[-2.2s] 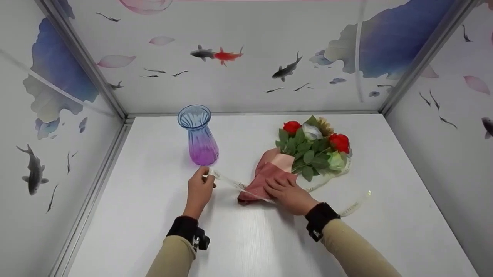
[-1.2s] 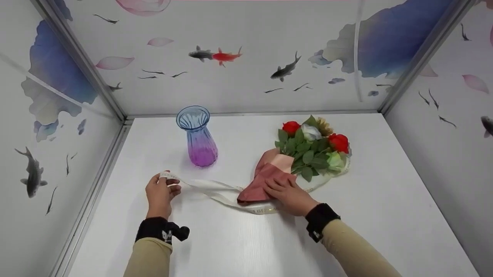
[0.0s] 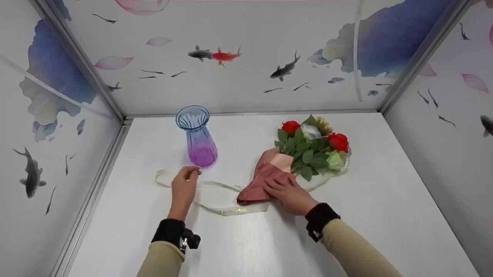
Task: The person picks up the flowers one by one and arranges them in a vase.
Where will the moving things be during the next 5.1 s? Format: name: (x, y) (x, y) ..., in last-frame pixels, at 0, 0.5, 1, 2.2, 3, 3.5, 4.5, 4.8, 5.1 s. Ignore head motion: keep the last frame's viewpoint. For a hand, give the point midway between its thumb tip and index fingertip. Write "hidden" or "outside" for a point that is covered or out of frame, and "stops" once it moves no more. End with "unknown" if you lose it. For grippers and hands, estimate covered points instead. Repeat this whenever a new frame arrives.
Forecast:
pink wrapping paper: (267, 177) (266, 176) (267, 175) (254, 176) (256, 175) (262, 171) (270, 162) stops
left hand: (203, 171) (250, 193) (251, 190) (238, 185) (234, 180) (237, 171) (232, 159) (237, 170) (234, 185)
right hand: (274, 193) (274, 191) (279, 174) (283, 177) (296, 201) (293, 206) (295, 199) (295, 198) (288, 204)

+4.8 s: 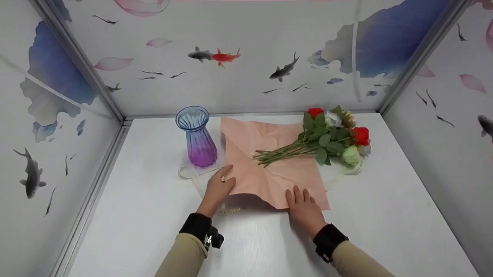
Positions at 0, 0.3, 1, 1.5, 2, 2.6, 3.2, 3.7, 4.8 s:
pink wrapping paper: (271, 162) (270, 165) (270, 168) (272, 171) stops
left hand: (237, 170) (233, 185) (239, 200) (240, 202) (240, 204) (228, 183) (197, 143) (201, 133) (200, 141)
right hand: (294, 198) (288, 204) (293, 202) (295, 205) (295, 207) (296, 209) (296, 209) (296, 210) (298, 207)

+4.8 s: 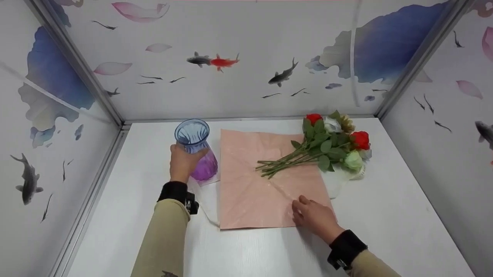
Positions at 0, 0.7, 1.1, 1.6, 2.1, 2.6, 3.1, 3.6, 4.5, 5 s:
blue and purple glass vase: (197, 152) (199, 159) (198, 162) stops
red rose: (326, 152) (326, 152) (326, 152) (326, 152) (324, 153) (321, 159) (318, 164) (318, 167) (329, 168) (329, 170)
left hand: (199, 146) (202, 156) (203, 159) (204, 162) stops
right hand: (299, 213) (309, 179) (317, 171) (321, 164) (319, 160) (317, 167) (314, 173) (312, 170) (330, 167) (330, 171)

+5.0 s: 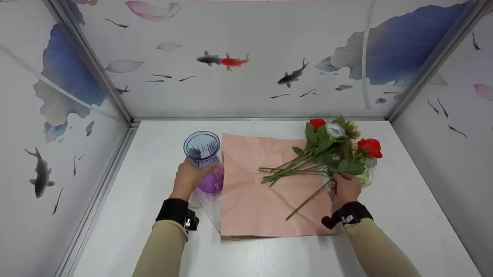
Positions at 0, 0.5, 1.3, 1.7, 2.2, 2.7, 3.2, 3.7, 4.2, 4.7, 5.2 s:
red rose: (338, 173) (339, 170) (346, 145) (346, 136) (335, 127) (320, 121) (300, 117) (275, 124) (265, 121) (254, 117) (242, 121)
right hand: (339, 173) (341, 170) (340, 146) (338, 136) (327, 127) (310, 121) (288, 122) (264, 130) (254, 128) (246, 123) (235, 130)

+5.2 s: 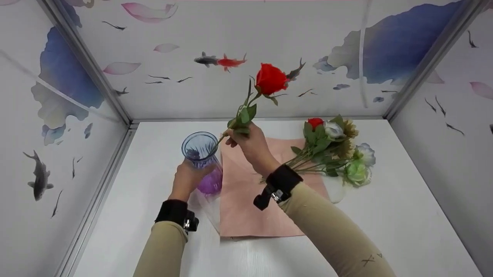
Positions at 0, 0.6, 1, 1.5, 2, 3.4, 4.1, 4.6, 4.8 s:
red rose: (240, 122) (229, 124) (219, 123) (211, 123) stops
right hand: (232, 130) (226, 136) (226, 136) (240, 141) (271, 147) (327, 164) (326, 172) stops

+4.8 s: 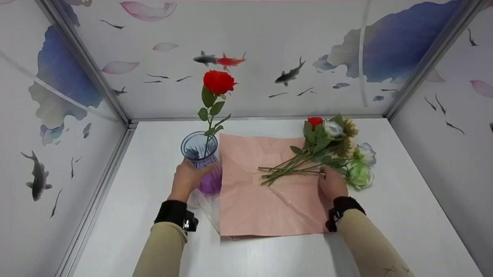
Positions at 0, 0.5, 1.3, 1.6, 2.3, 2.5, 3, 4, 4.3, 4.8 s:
pale green rose: (326, 173) (326, 173) (327, 155) (321, 149) (317, 144) (317, 144) (319, 144) (326, 132) (326, 130) (322, 128)
right hand: (323, 173) (321, 172) (322, 154) (318, 150) (320, 149) (320, 147) (317, 144) (323, 131) (323, 127) (323, 124)

